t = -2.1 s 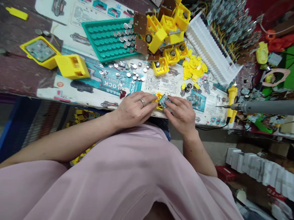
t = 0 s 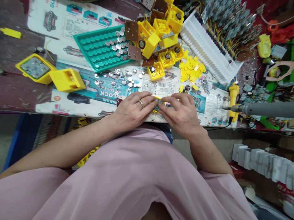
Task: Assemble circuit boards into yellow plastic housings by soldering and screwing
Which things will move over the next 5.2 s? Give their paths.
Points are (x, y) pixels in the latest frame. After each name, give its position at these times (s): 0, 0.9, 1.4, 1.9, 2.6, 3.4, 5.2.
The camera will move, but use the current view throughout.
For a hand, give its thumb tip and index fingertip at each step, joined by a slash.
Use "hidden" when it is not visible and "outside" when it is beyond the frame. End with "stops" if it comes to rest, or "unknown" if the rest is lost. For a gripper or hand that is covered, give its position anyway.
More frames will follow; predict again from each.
small green circuit board: (158, 103) (157, 104) (157, 104) (156, 108) (156, 108) (156, 109) (161, 104)
left hand: (152, 109)/(157, 102) (151, 109)/(155, 104) (149, 108)/(156, 103) (151, 114)/(154, 111) (151, 113)/(154, 108) (151, 114)/(154, 110) (158, 110)/(159, 102)
right hand: (160, 109)/(160, 106) (158, 109)/(159, 107) (159, 110)/(158, 106) (158, 112)/(158, 109) (159, 112)/(159, 110) (159, 112)/(158, 113) unknown

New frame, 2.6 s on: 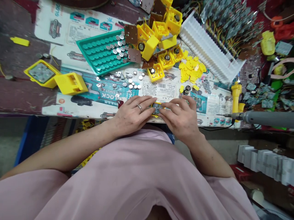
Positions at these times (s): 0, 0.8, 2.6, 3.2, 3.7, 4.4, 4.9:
grey electric screwdriver: (269, 119) (269, 119) hidden outside outside outside outside
left hand: (152, 114)/(154, 109) (151, 115)/(154, 111) (159, 111)/(159, 102) (154, 99)/(155, 91) (154, 85)/(151, 87) (143, 90)/(144, 88) (142, 90)/(145, 87)

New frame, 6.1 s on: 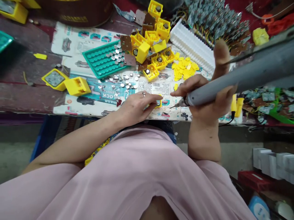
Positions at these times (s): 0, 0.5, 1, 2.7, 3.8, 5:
grey electric screwdriver: (241, 79) (232, 92) (227, 82) (242, 55) (269, 87) (259, 96)
left hand: (154, 103)/(161, 99) (159, 109)/(169, 98) (156, 109)/(159, 93) (147, 104)/(154, 103) (150, 109)/(148, 99) (175, 87)/(177, 85)
right hand: (231, 90)/(219, 55) (225, 103)/(234, 54) (200, 89)/(206, 44) (207, 58)/(177, 84) (250, 78)/(235, 76) (196, 111)/(205, 104)

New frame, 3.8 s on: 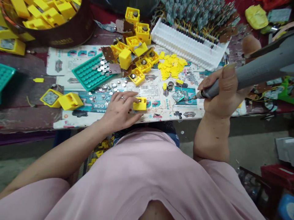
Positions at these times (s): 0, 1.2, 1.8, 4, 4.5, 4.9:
yellow plastic housing: (140, 105) (137, 106) (137, 106) (144, 107) (146, 105) (146, 105)
grey electric screwdriver: (250, 72) (246, 83) stops
small yellow battery cover: (165, 86) (165, 85) (144, 100) (147, 108) (148, 105) (148, 105)
left hand: (140, 113)/(137, 103) (162, 86)/(165, 84) (139, 92)/(150, 86) (146, 112)/(148, 103) (105, 82)/(111, 78) (124, 89)/(127, 89)
right hand: (225, 66)/(214, 65) (184, 108)/(188, 100) (146, 108)/(140, 105) unknown

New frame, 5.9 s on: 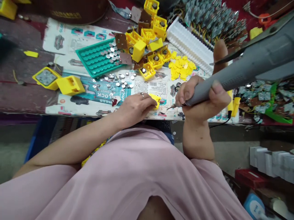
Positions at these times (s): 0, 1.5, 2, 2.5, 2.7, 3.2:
yellow plastic housing: (154, 101) (154, 103) (154, 104) (147, 87) (144, 90) (138, 100)
grey electric screwdriver: hidden hidden hidden (272, 82) (276, 92) (180, 121)
left hand: (152, 105)/(155, 105) (152, 108)/(154, 102) (151, 107)/(153, 102) (144, 85)/(152, 79) (136, 82)/(148, 83) (141, 107)/(139, 91)
right hand: (216, 87)/(193, 97) (193, 79)/(168, 75) unknown

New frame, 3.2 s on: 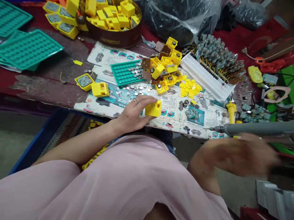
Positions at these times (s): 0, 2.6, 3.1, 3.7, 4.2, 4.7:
yellow plastic housing: (100, 89) (107, 86) (115, 87) (115, 90) (130, 118) (117, 106)
left hand: (156, 115)/(158, 101) (93, 76)/(119, 86) (107, 84)/(123, 88) (110, 86)/(122, 91) (134, 123)/(136, 99) (124, 104)/(124, 100)

